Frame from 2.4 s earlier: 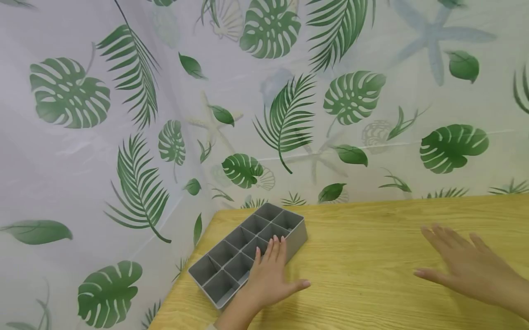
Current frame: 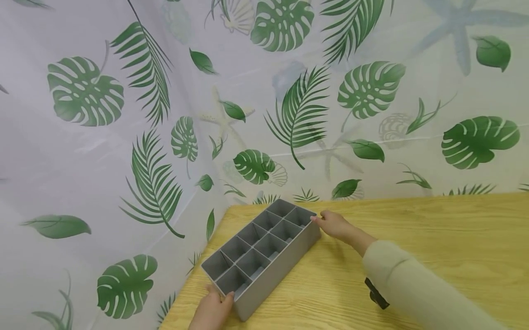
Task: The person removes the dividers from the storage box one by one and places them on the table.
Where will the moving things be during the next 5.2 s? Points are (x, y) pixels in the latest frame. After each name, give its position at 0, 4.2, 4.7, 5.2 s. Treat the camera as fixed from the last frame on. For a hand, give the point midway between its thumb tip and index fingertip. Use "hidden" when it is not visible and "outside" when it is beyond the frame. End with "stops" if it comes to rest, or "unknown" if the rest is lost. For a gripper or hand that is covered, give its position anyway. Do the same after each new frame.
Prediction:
gray compartment storage box: (262, 254) (374, 281) (377, 282) (378, 283)
gray plastic divider: (274, 216) (407, 254) stops
gray plastic divider: (292, 225) (422, 290) (425, 292) (426, 291)
left hand: (233, 278) (294, 281) (299, 281) (300, 281)

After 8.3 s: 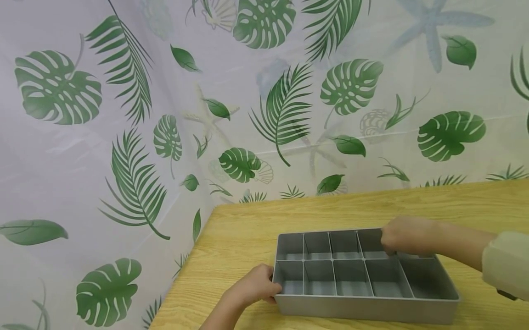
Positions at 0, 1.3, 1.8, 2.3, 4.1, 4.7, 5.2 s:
gray plastic divider: (391, 247) (392, 245) (392, 241) (393, 237) hidden hidden (425, 204)

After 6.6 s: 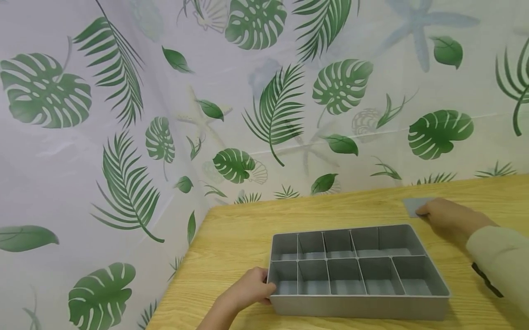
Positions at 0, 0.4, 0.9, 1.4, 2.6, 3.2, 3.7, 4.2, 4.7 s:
right hand: (415, 212) (417, 211) (420, 205) (407, 208) (390, 225) (385, 241) (387, 258) (397, 267) (401, 266)

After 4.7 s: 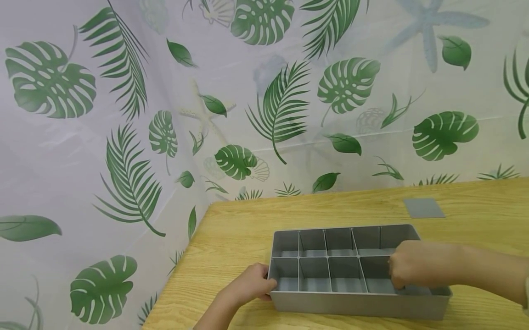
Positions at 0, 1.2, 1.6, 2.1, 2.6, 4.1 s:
gray plastic divider: (401, 280) (401, 278) (401, 276) (401, 274) (401, 272) (412, 238)
right hand: (403, 268) (407, 256) (406, 259) (408, 248) (408, 245) (422, 223)

